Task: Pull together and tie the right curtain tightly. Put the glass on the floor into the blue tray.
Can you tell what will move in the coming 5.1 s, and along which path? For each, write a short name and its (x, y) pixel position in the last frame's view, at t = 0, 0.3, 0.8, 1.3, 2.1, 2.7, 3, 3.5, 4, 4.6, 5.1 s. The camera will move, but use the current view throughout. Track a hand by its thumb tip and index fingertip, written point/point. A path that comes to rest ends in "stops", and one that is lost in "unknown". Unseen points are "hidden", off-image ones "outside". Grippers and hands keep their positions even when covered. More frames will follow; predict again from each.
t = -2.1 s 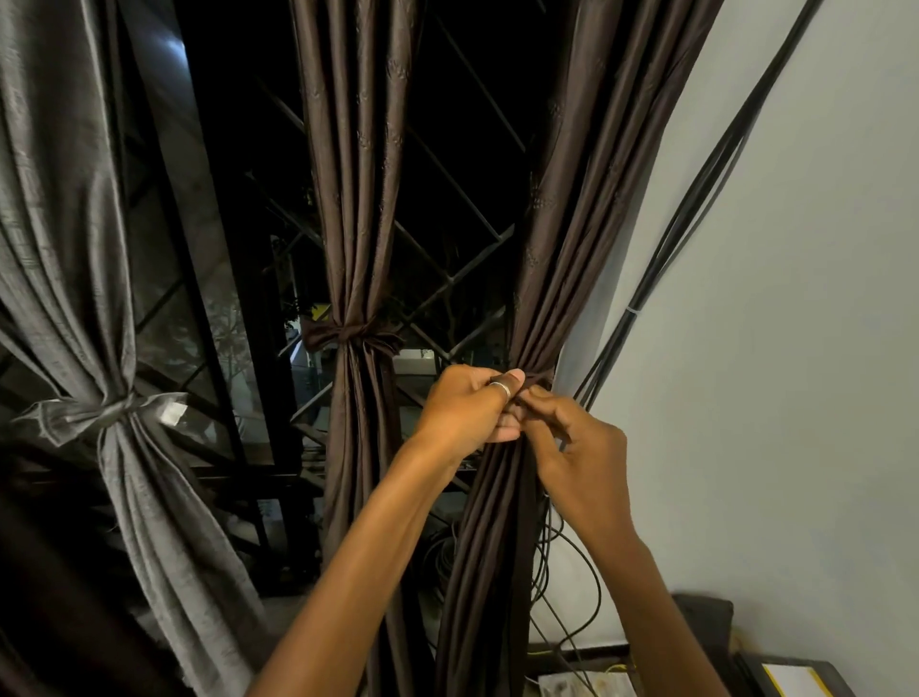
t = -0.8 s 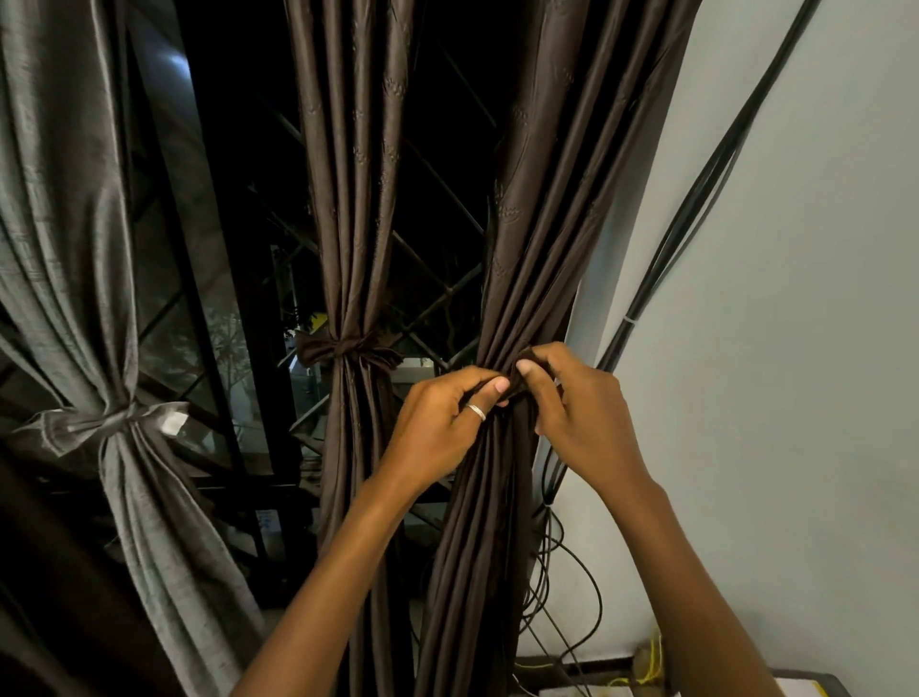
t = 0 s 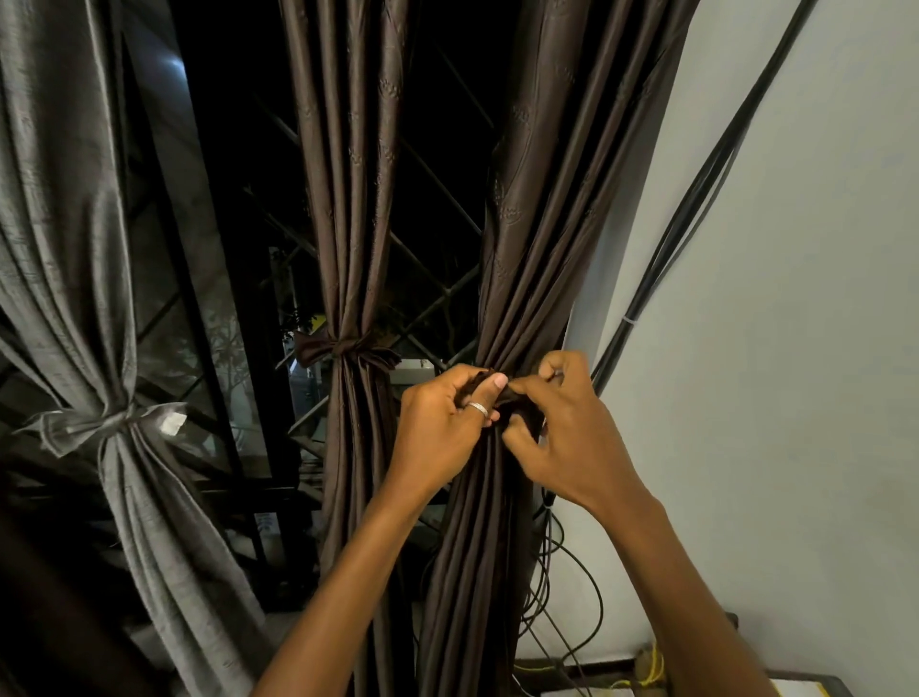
dark brown curtain: (514, 356) (520, 356) (515, 350) (519, 367) (518, 368) (478, 694) stops
brown fabric curtain tie: (510, 394) (518, 399) (510, 388) (515, 395) (514, 390) (521, 374) (521, 374) (521, 374) hidden hidden hidden
left hand: (497, 377)/(502, 381) (506, 377)/(515, 370) (499, 361)/(498, 373) (493, 392)/(487, 380) (469, 388)/(472, 379) (428, 402)/(405, 377) (370, 475)/(349, 456) (285, 692)/(285, 683) outside outside outside
right hand: (512, 413)/(508, 393) (505, 414)/(512, 403) (526, 394)/(523, 380) (532, 401)/(527, 388) (553, 396)/(555, 390) (503, 389)/(506, 378) (440, 457)/(437, 453) (314, 653)/(311, 655) outside outside outside

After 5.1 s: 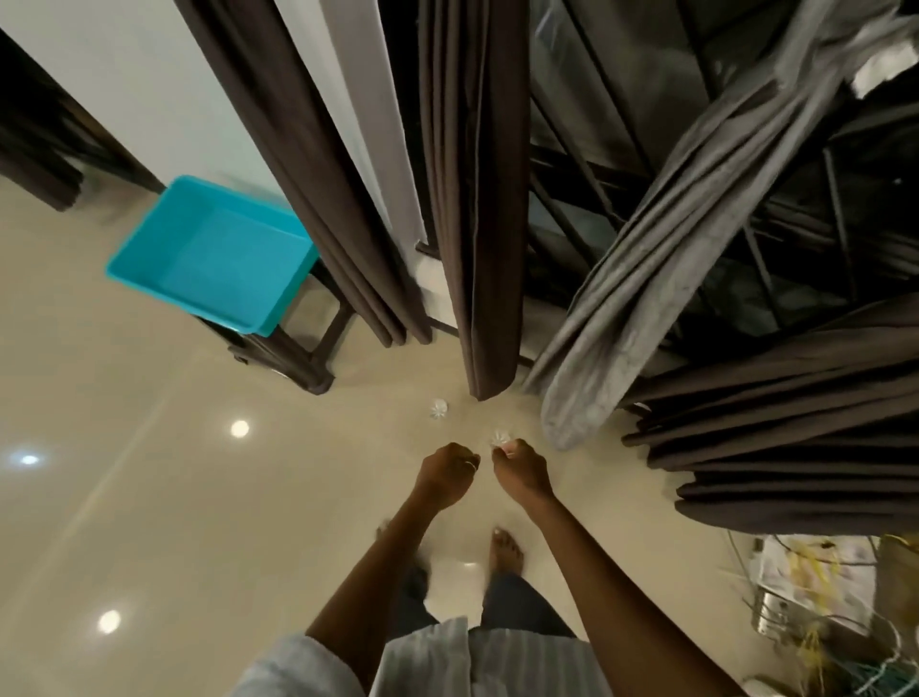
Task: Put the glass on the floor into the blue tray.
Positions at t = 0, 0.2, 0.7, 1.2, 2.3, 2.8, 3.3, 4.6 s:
clear drinking glass: (439, 410) (439, 410) (439, 410) (439, 410) (437, 409) (434, 404) (403, 381) (136, 300)
left hand: (465, 462)/(473, 465) (444, 435)/(442, 437) (369, 387)/(372, 390) (381, 391)/(382, 394) (427, 405)/(424, 397) (422, 400)/(423, 399) (388, 372)/(390, 366) (85, 294)/(96, 300)
right hand: (496, 447)/(501, 450) (470, 426)/(477, 426) (384, 383)/(396, 388) (409, 402)/(417, 406) (441, 412)/(446, 410) (437, 399)/(441, 400) (407, 379)/(415, 372) (118, 296)/(122, 300)

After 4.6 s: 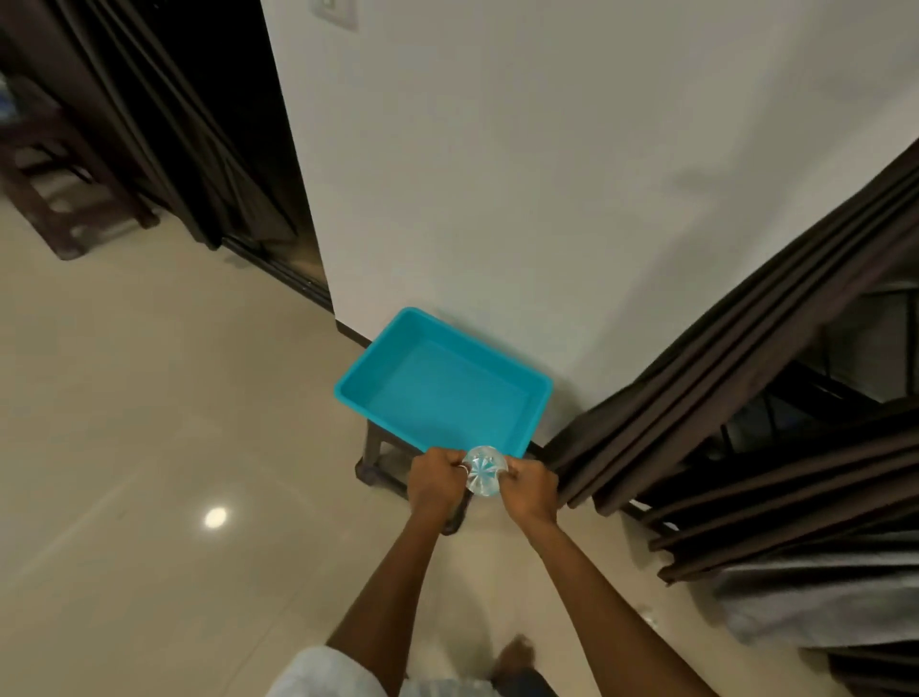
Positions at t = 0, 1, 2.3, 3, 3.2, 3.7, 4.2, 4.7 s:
clear drinking glass: (484, 470) (436, 365) (423, 342) stops
left hand: (463, 465)/(464, 470) (419, 354)/(421, 363) (415, 333)/(418, 327) (440, 350)/(435, 353) (470, 360)/(465, 366) (579, 487)/(570, 498) (710, 617)/(703, 615) (754, 612)/(730, 616)
right hand: (506, 476)/(498, 476) (441, 363)/(450, 359) (424, 341)/(438, 340) (455, 345)/(467, 358) (481, 363)/(489, 375) (610, 520)/(601, 529) (750, 666)/(732, 652) (794, 653)/(782, 643)

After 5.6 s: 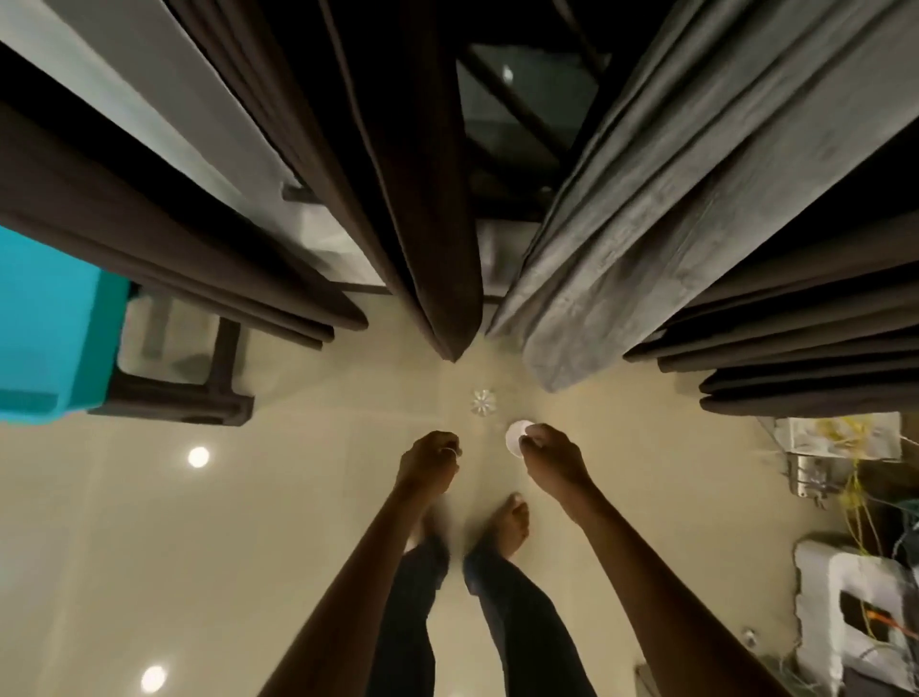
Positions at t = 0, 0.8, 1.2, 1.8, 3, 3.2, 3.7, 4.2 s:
clear drinking glass: (484, 402) (484, 402) (484, 403) (480, 425) (401, 490) (360, 501) (29, 557) outside
left hand: (448, 457)/(460, 449) (470, 411)/(460, 403) (479, 410)/(472, 404) (460, 434)/(459, 421) (352, 524)/(357, 495) (312, 543)/(315, 511) outside outside
right hand: (528, 440)/(524, 432) (499, 415)/(498, 408) (491, 407)/(493, 403) (499, 424)/(498, 414) (428, 514)/(428, 475) (386, 521)/(390, 477) (53, 568)/(53, 516) outside

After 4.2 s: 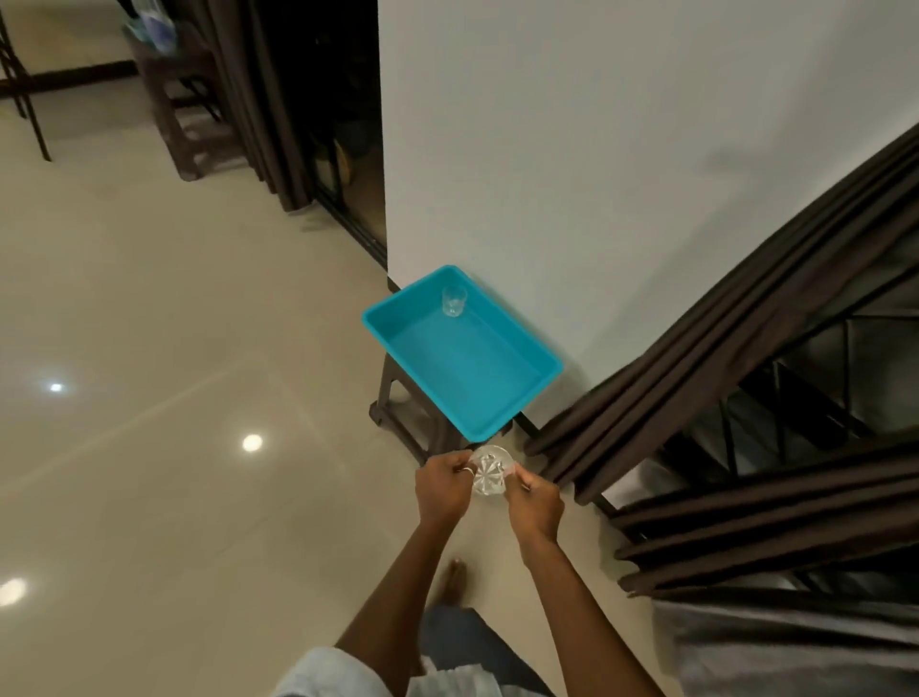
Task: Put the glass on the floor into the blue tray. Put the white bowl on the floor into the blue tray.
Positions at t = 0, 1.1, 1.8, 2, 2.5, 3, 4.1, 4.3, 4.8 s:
clear drinking glass: (490, 469) (479, 349) (473, 328) (480, 324) (485, 332) stops
left hand: (470, 468)/(479, 456) (464, 330)/(472, 334) (464, 305)/(474, 313) (466, 309)/(480, 307) (469, 318)/(481, 313) (467, 311)/(470, 315) (525, 379)/(533, 382) (540, 383)/(545, 385) (528, 476)/(538, 479)
right hand: (508, 475)/(511, 466) (490, 343)/(487, 345) (478, 323)/(475, 323) (483, 320)/(482, 318) (483, 319)/(487, 321) (485, 323)/(497, 334) (546, 400)/(543, 398) (559, 402)/(554, 402) (564, 483)/(561, 480)

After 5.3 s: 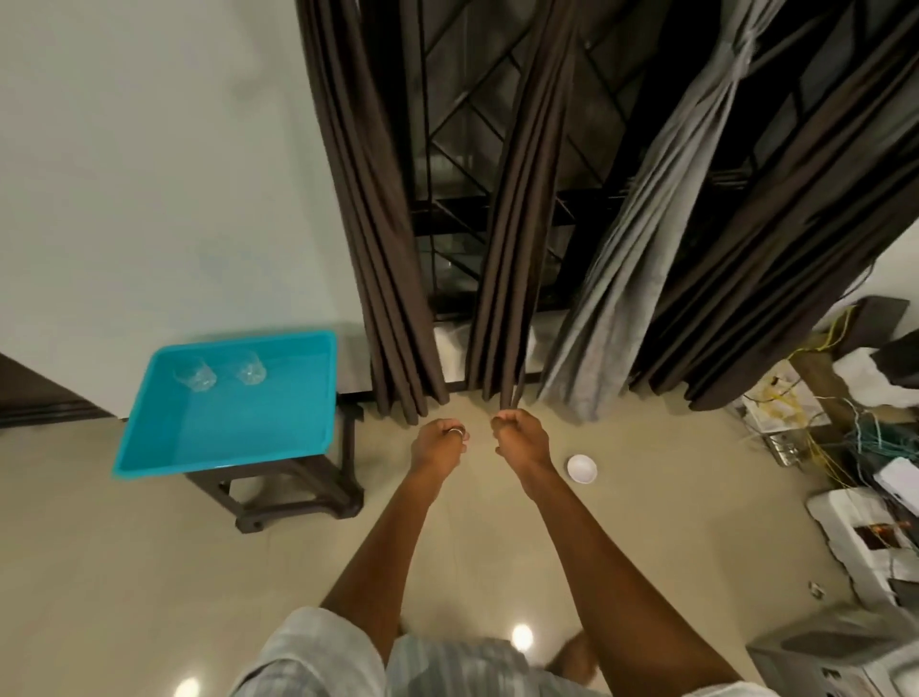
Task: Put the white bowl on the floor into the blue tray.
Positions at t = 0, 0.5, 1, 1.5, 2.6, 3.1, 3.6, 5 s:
small white bowl: (582, 469) (582, 469) (582, 469) (582, 469) (582, 469) (583, 468) (585, 442) (444, 413)
left hand: (455, 434)/(467, 429) (620, 449)/(635, 442) (629, 407)/(635, 407) (611, 401)/(622, 395) (582, 472)/(572, 475) (579, 472)/(574, 473) (582, 455)/(573, 447) (447, 432)/(424, 429)
right hand: (497, 425)/(490, 426) (668, 438)/(662, 445) (670, 404)/(667, 405) (659, 389)/(652, 390) (606, 463)/(604, 455) (593, 469)/(589, 465) (599, 436)/(595, 434) (463, 395)/(451, 382)

